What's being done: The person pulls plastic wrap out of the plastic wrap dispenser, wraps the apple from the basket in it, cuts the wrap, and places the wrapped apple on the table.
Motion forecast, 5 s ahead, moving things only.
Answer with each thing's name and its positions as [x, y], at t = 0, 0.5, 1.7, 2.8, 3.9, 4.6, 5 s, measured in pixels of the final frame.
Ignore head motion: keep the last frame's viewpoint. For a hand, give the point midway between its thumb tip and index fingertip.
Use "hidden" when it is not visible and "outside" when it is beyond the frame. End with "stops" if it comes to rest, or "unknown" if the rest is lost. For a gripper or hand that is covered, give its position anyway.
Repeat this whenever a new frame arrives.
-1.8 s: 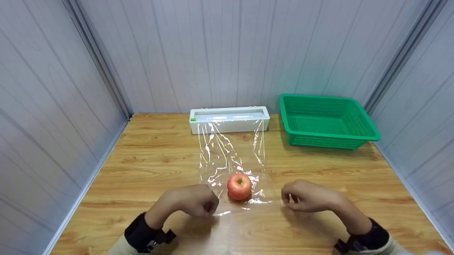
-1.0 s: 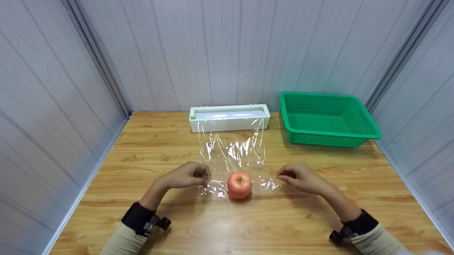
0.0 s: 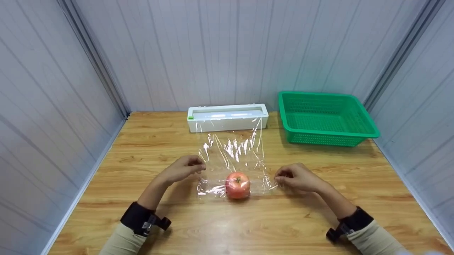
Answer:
clear plastic wrap sheet: [233, 159] [233, 156] [232, 154] [231, 153] [231, 152] stops
left hand: [204, 167] [230, 173] [234, 179] [233, 185] [232, 184] [229, 184] [227, 183]
right hand: [273, 179] [249, 169] [237, 176] [236, 172] [236, 171] [238, 170] [240, 167]

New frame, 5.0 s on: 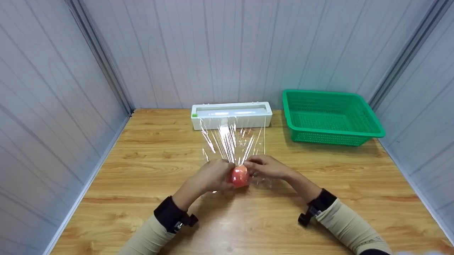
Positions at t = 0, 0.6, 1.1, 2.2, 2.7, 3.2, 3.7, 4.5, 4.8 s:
red apple: [239, 176] [237, 173] [236, 174] [236, 170] [237, 169] stops
left hand: [230, 180] [232, 175] [231, 175] [232, 174] [232, 166] stops
right hand: [243, 165] [240, 172] [239, 174] [239, 170] [239, 168] [239, 165] [239, 163] stops

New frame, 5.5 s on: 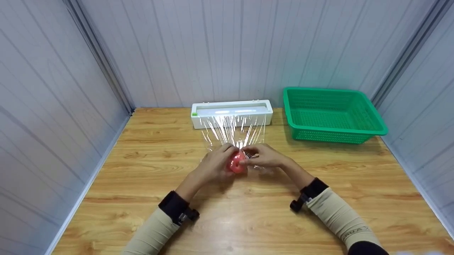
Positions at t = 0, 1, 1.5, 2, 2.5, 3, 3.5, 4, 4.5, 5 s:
red apple: [237, 162] [236, 158] [235, 155] [235, 155] [234, 154] [234, 154] [233, 153] [234, 152] [234, 150] [235, 147]
clear plastic wrap sheet: [234, 137] [234, 135] [235, 133] [235, 133] [234, 131] [234, 131] [234, 132] [234, 131] [236, 128] [235, 127]
left hand: [235, 162] [233, 157] [232, 155] [231, 152] [230, 151] [231, 150] [231, 149] [229, 143] [231, 140] [234, 144]
right hand: [238, 160] [240, 151] [241, 149] [239, 150] [236, 153] [233, 152] [234, 152] [234, 150] [235, 146] [234, 144]

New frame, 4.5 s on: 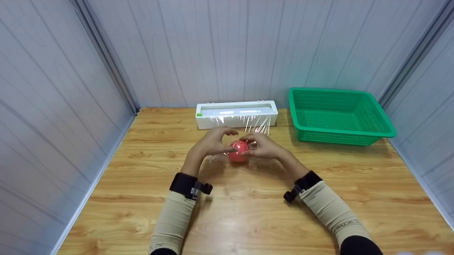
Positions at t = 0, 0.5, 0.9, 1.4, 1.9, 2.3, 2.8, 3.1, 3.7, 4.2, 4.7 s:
red apple: [238, 151] [239, 148] [239, 147] [239, 147] [238, 145] [238, 143] [238, 140] [237, 141] stops
clear plastic wrap sheet: [240, 129] [240, 128] [239, 127] [240, 127] [238, 127] [237, 127] [237, 126] [237, 125] [236, 126] [233, 128] [231, 126]
left hand: [235, 140] [239, 144] [238, 146] [237, 145] [237, 143] [237, 141] [236, 139] [236, 136] [236, 135] [226, 123] [221, 121]
right hand: [239, 147] [239, 144] [240, 142] [239, 142] [240, 134] [240, 137] [238, 141] [237, 142] [238, 139] [239, 136] [238, 133]

